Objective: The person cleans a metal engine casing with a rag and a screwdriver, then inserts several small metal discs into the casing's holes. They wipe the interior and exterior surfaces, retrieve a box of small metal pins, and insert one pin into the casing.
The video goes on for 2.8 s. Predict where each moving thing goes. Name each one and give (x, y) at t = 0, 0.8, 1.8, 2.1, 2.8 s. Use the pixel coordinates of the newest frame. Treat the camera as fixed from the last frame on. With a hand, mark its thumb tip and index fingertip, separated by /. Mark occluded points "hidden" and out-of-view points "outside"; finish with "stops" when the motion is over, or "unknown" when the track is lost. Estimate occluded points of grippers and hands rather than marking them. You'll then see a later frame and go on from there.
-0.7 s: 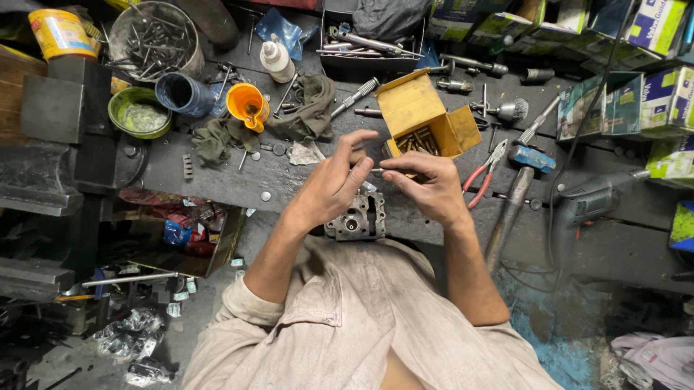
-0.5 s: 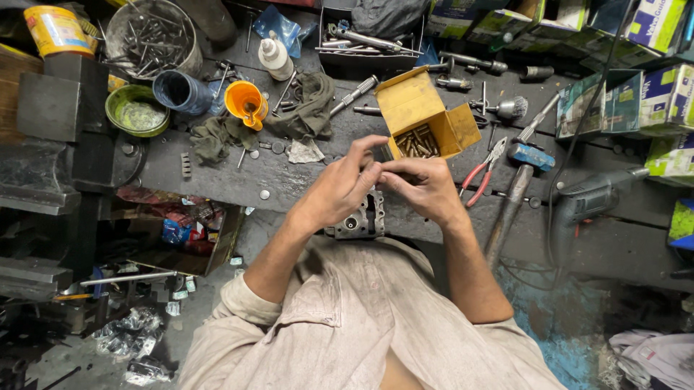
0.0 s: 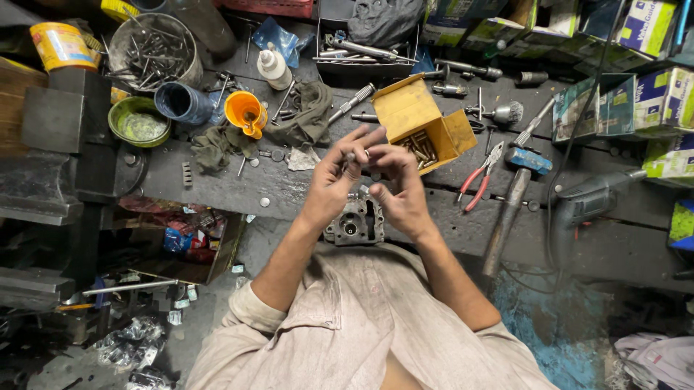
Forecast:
thin steel valve rod: (369, 165) (348, 188) (346, 191) (351, 201) (359, 190)
small metal sleeve pin: (350, 157) (292, 146) (318, 174) (334, 192) (344, 176)
left hand: (361, 159)/(366, 161) (298, 156)/(302, 141) (322, 182)/(328, 170) (319, 195)/(341, 182) (359, 192)/(351, 168)
right hand: (369, 189)/(384, 162) (361, 207)/(364, 205) (364, 203)/(364, 205) (367, 210)/(359, 210) (366, 203)/(365, 206)

